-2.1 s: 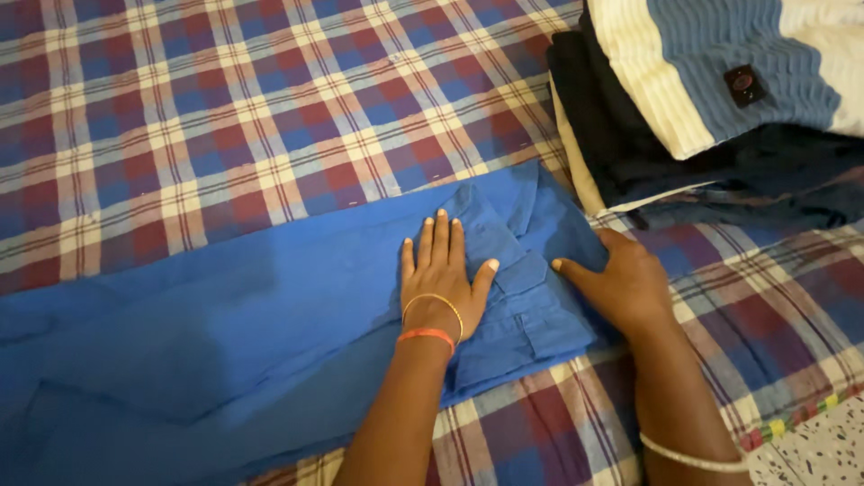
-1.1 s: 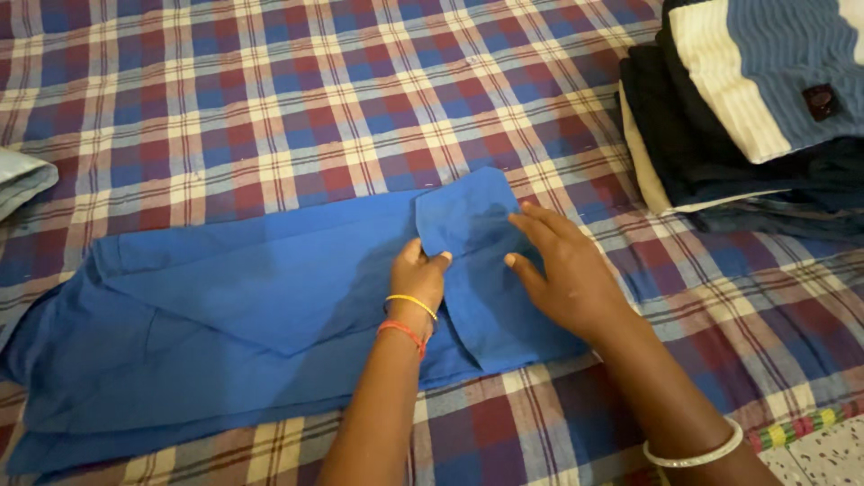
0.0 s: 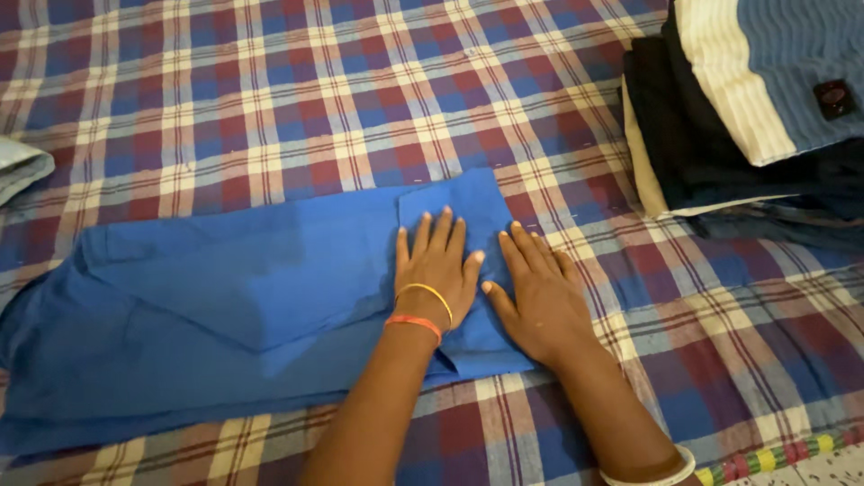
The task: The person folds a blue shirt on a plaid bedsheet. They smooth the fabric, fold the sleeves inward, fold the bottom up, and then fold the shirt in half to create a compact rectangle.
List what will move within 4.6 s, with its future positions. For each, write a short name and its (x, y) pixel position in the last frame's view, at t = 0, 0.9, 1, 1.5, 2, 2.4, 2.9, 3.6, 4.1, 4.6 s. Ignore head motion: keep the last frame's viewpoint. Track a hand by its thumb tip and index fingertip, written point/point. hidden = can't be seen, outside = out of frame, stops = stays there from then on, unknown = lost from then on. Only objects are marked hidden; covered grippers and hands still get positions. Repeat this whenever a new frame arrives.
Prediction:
left hand: (476, 258)/(458, 222) (438, 265)/(450, 259) (434, 264)/(443, 260) (431, 268)/(439, 262) (425, 266)/(435, 263) (430, 268)/(441, 258) (447, 273)/(443, 264) (434, 262)/(429, 251) (431, 263)/(429, 255) (425, 261)/(413, 240)
right hand: (489, 288)/(507, 234) (502, 270)/(507, 236) (505, 270)/(507, 239) (498, 271)/(497, 240) (493, 270)/(494, 252) (494, 267)/(492, 254) (495, 267)/(488, 244) (492, 250)/(494, 234) (496, 249)/(500, 237) (497, 242)/(504, 237)

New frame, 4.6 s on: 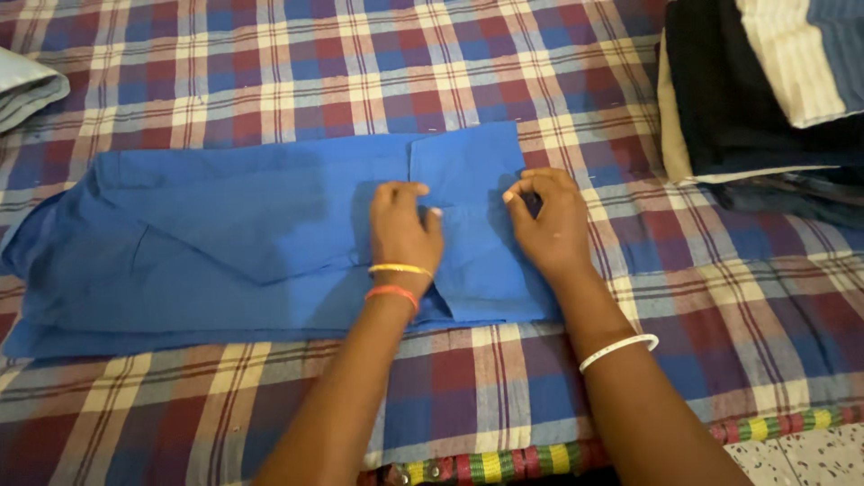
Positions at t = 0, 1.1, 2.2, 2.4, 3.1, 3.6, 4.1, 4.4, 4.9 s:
blue button-up shirt: (283, 240) (285, 235) (289, 234) (296, 232) (314, 226) (317, 229) (293, 238) (292, 229) (290, 236)
left hand: (435, 209)/(424, 188) (520, 313)/(470, 222) (519, 166)/(523, 137) (515, 168)/(517, 137) (515, 156)/(509, 128) (482, 167)/(474, 128) (495, 214)/(477, 170) (480, 245)/(458, 194) (464, 238)/(457, 199)
right hand: (509, 197)/(517, 192) (495, 250)/(509, 204) (462, 245)/(482, 200) (458, 239)/(478, 192) (454, 239)/(479, 193) (455, 236)/(476, 185) (472, 239)/(475, 192) (479, 230)/(482, 193) (459, 307)/(491, 216)

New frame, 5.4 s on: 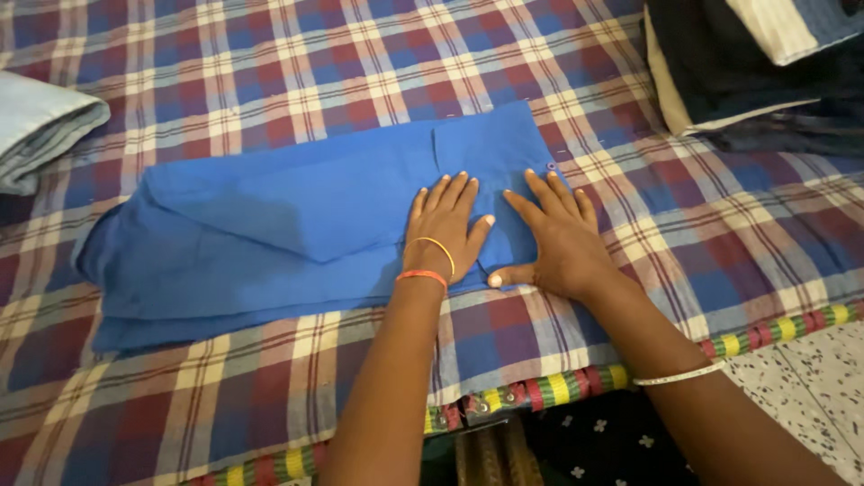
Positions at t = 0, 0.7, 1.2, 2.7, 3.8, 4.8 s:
blue button-up shirt: (328, 227) (322, 234) (336, 232) (225, 216) (223, 212) (423, 207)
left hand: (487, 219)/(471, 178) (475, 220)/(463, 194) (449, 192)/(448, 179) (150, 218)/(169, 200) (213, 230)/(176, 193) (415, 208)/(381, 165)
right hand: (495, 287)/(510, 193) (529, 221)/(557, 174) (554, 199)/(566, 186) (322, 208)/(308, 185) (297, 229)/(303, 180) (503, 183)/(520, 171)

